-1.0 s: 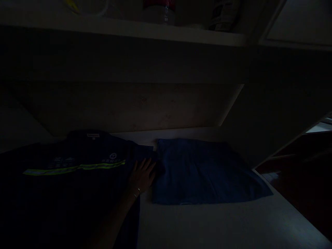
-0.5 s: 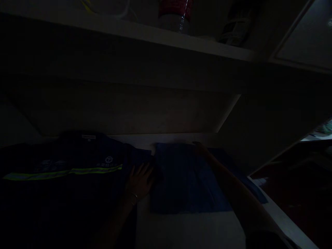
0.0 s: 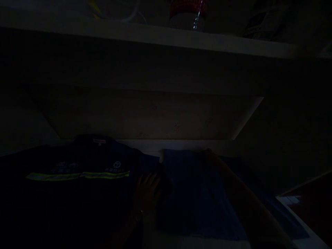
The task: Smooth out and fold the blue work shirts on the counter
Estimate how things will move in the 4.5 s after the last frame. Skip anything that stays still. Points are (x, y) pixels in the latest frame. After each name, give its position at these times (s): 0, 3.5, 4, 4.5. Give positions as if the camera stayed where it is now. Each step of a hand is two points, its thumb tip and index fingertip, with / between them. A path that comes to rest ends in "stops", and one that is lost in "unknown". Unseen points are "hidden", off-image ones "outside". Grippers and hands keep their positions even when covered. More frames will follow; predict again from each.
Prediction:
left hand: (160, 189)/(162, 179) (165, 209)/(165, 208) unknown

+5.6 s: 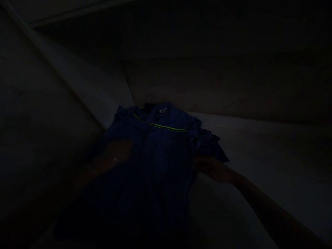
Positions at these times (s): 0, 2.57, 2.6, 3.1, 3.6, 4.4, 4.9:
lighter blue work shirt with thin yellow stripe: (145, 169) (144, 170) (144, 171) (154, 160) (152, 155) (146, 160) (146, 161)
left hand: (130, 146)/(130, 143) (172, 175)/(173, 173) (171, 163)/(172, 162) (153, 116)/(149, 114) (154, 111)/(152, 106) (171, 157)/(168, 156) (173, 159)/(171, 159)
right hand: (195, 162)/(192, 163) (219, 155)/(217, 155) (216, 156)/(213, 156) (201, 166)/(198, 165) unknown

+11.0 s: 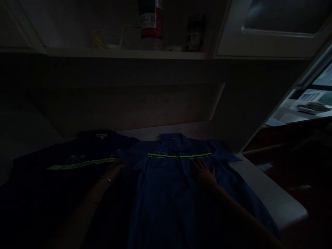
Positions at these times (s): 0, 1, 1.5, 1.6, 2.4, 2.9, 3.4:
left hand: (128, 163)/(126, 162) (137, 147)/(136, 145) (163, 157)/(160, 150) (161, 160)/(159, 153) (161, 161)/(159, 155) stops

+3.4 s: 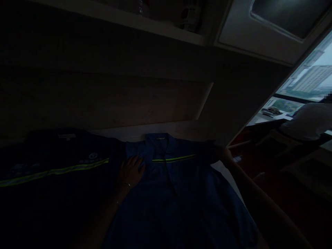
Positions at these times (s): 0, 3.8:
left hand: (144, 166)/(144, 159) (112, 171)/(110, 174)

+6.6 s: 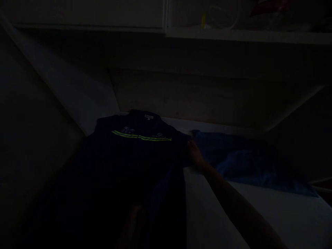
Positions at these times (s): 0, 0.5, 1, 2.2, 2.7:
dark navy work shirt with yellow stripe: (124, 180) (159, 187) (182, 192) (177, 182) (176, 182)

